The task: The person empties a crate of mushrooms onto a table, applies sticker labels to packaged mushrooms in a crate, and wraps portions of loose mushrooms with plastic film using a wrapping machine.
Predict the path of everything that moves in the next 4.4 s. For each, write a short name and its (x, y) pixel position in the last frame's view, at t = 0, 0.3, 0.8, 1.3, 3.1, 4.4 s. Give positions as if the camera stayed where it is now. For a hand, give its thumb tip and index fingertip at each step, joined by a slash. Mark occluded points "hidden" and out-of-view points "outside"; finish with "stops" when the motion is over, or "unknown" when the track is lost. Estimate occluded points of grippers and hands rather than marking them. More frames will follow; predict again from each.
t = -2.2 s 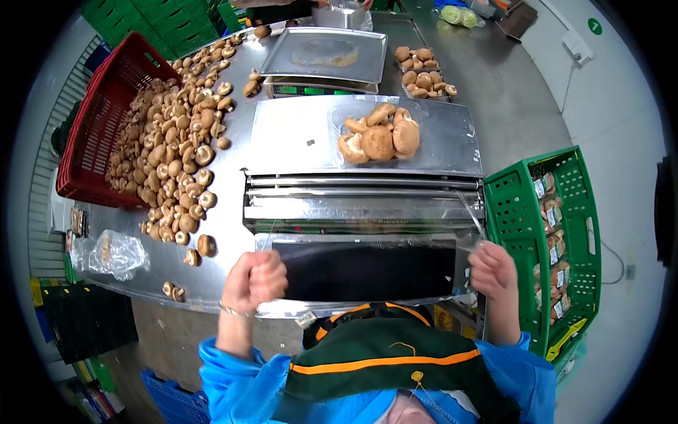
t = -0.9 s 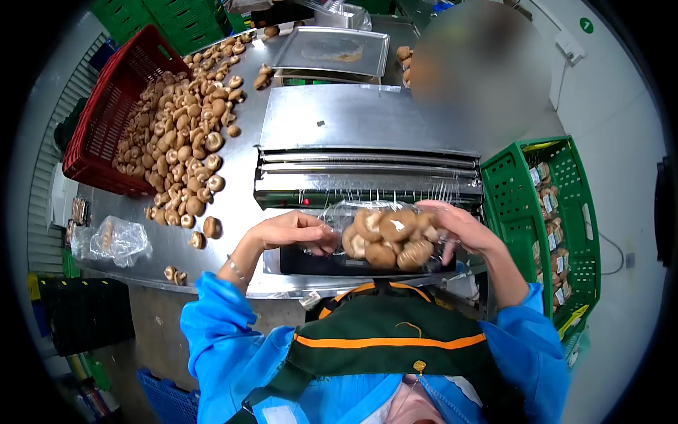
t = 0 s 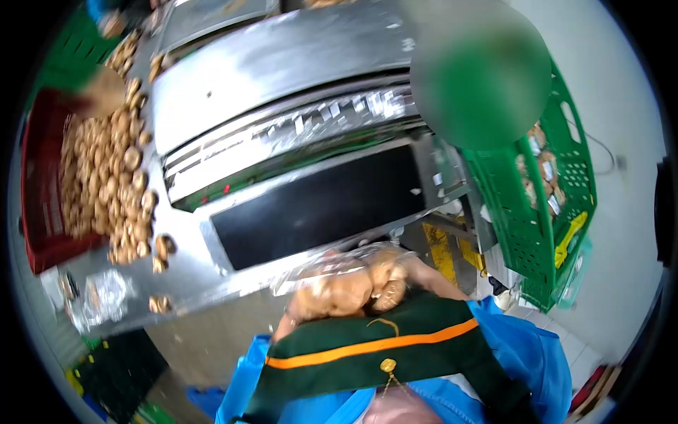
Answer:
clear tray of mushrooms: (347, 284) (543, 184) (512, 68) stops
clear tray of mushrooms: outside outside outside outside (239, 30) (349, 229)
clear plastic wrapping film: (318, 123) (318, 123) (318, 123) (318, 123) (277, 13) (310, 131)
left hand: (320, 256)/(327, 255) (475, 179)/(474, 155) outside/(311, 1) outside (115, 40)/(138, 22) (232, 242)/(242, 250)
right hand: (381, 269)/(366, 255) (584, 167)/(565, 144) (530, 71)/(538, 82) (525, 80)/(534, 90) outside (449, 184)/(446, 176)

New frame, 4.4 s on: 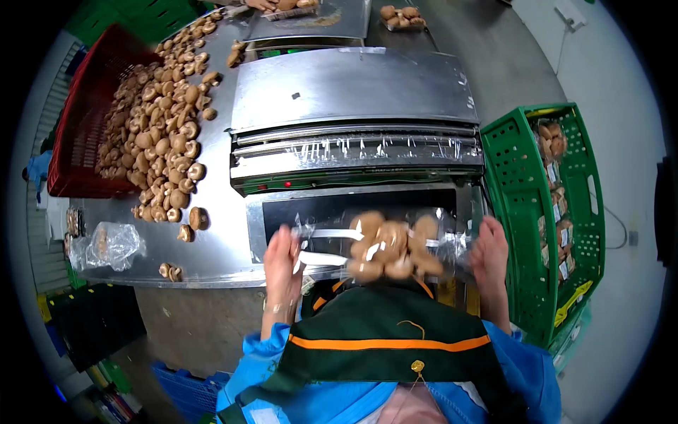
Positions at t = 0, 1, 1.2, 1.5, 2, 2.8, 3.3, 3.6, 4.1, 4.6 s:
clear tray of mushrooms: (393, 246) (571, 197) (559, 193) (561, 194) (561, 176) stops
clear tray of mushrooms: (403, 17) (403, 17) (403, 17) (407, 16) (411, 27) (366, 74) (372, 89) (367, 96) (384, 205) (381, 277)
clear plastic wrapping film: (360, 147) (360, 147) (360, 147) (360, 147) (360, 147) (371, 172) (376, 109) (371, 123) (369, 155) (369, 155)
left hand: (285, 230)/(293, 240) (416, 27)/(411, 26) (396, 20)/(391, 24) (388, 19)/(384, 19) (363, 29)/(359, 34) (261, 190)/(255, 208) (336, 41)/(348, 51) (323, 54)/(336, 67) (314, 207)/(323, 216) (337, 265)/(345, 275)
right hand: (480, 229)/(478, 222) (591, 192)/(583, 187) (578, 183)/(573, 187) (579, 185)/(572, 189) (590, 159)/(590, 153) (489, 188)/(493, 199) (401, 48)/(394, 54) (423, 65)/(411, 75) (446, 198)/(435, 199) (411, 267)/(409, 275)

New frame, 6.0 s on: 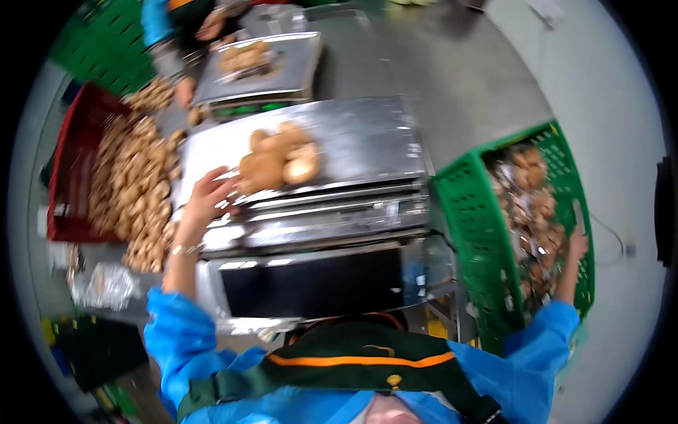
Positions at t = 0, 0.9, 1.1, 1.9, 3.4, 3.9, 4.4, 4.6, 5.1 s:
clear tray of mushrooms: (278, 159) (282, 151) (282, 151) (303, 296) (489, 188) (492, 171) (500, 179) stops
clear tray of mushrooms: (246, 59) (246, 59) (246, 59) (246, 59) (246, 59) (378, 43) (287, 160) stops
clear plastic wrapping film: (323, 220) (286, 226) (302, 138) (323, 231) (323, 226) (323, 226) (323, 226) (308, 216) (303, 254)
left hand: (230, 181)/(230, 171) (121, 231)/(129, 251) (210, 108)/(224, 109) (230, 288)/(249, 276) (339, 84)/(336, 92) (339, 52)/(334, 54) (244, 166)/(240, 165) (217, 238)/(196, 230) (143, 280)/(151, 300)
right hand: (573, 222)/(576, 229) (461, 215)/(461, 228) (321, 78)/(311, 79) (345, 271)/(338, 256) (522, 185)/(513, 188) (491, 186)/(502, 162) (378, 207)/(380, 185) (381, 216)/(399, 211) (465, 258)/(471, 268)

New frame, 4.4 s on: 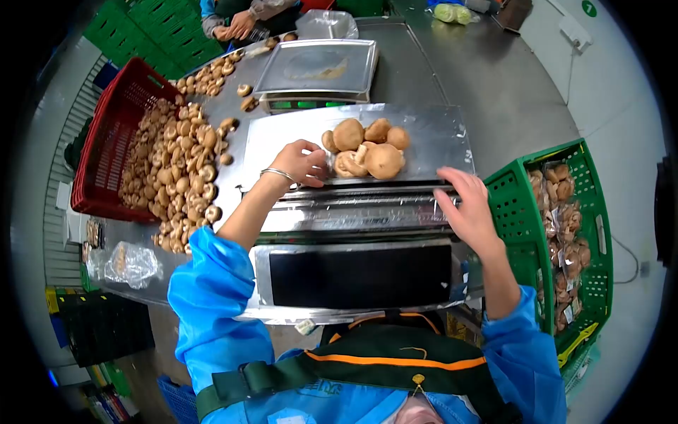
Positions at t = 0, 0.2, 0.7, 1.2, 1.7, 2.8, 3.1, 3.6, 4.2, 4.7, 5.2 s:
clear tray of mushrooms: (367, 148) (364, 150) (364, 150) (361, 150) (365, 283) (403, 319) (601, 276) (546, 236) hidden hidden hidden
clear plastic wrapping film: (360, 210) (364, 211) (360, 239) (370, 170) (377, 234) (323, 213) stops
left hand: (322, 151)/(313, 150) (285, 215)/(262, 206) (211, 241)/(214, 264) (321, 116)/(337, 124) (300, 263)/(320, 251) (370, 276)/(402, 284) (536, 244)/(548, 224) (455, 205)/(462, 196) (276, 185)/(275, 169) (201, 156)/(200, 146) (229, 117)/(231, 111)
right hand: (448, 196)/(451, 177) (444, 209)/(458, 207) (522, 239)/(526, 248) (390, 112)/(381, 120) (418, 254)/(405, 247) (458, 342)/(445, 309) (616, 276)/(607, 253) (568, 245)/(565, 242) (430, 69)/(430, 58) (333, 41)/(358, 38) (325, 59)/(323, 56)

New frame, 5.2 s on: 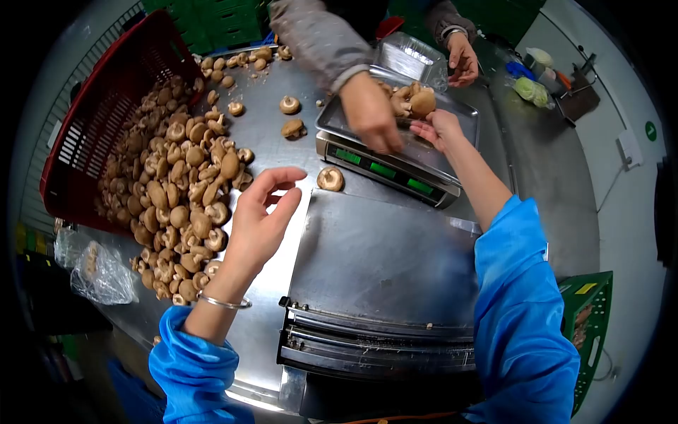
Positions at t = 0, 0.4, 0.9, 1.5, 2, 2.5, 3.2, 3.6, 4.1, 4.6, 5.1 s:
clear tray of mushrooms: (405, 103) (413, 110) (413, 111) (412, 111) (412, 111) (458, 164) (488, 315) (488, 315) (487, 314) outside outside
clear plastic wrapping film: (387, 350) (387, 350) (387, 350) (387, 350) (387, 350) (387, 350) (438, 351) outside (463, 308) (459, 397) (444, 361)
left hand: (298, 191)/(301, 177) (291, 208)/(297, 194) (301, 226)/(307, 215) (266, 242)/(271, 233) (250, 266)/(254, 258) (262, 333)/(266, 322) (386, 361)/(366, 359) outside (476, 265)/(473, 265) outside/(404, 416) (337, 411)/(339, 420)
right hand: (427, 118)/(421, 110) (444, 131)/(439, 121) (444, 135)/(440, 126) (477, 135)/(487, 127) (455, 131)/(455, 131) (496, 199)/(486, 185) (504, 357)/(512, 356) (580, 397)/(578, 401) (527, 275)/(508, 274) (498, 408)/(478, 398) (502, 407)/(499, 401)

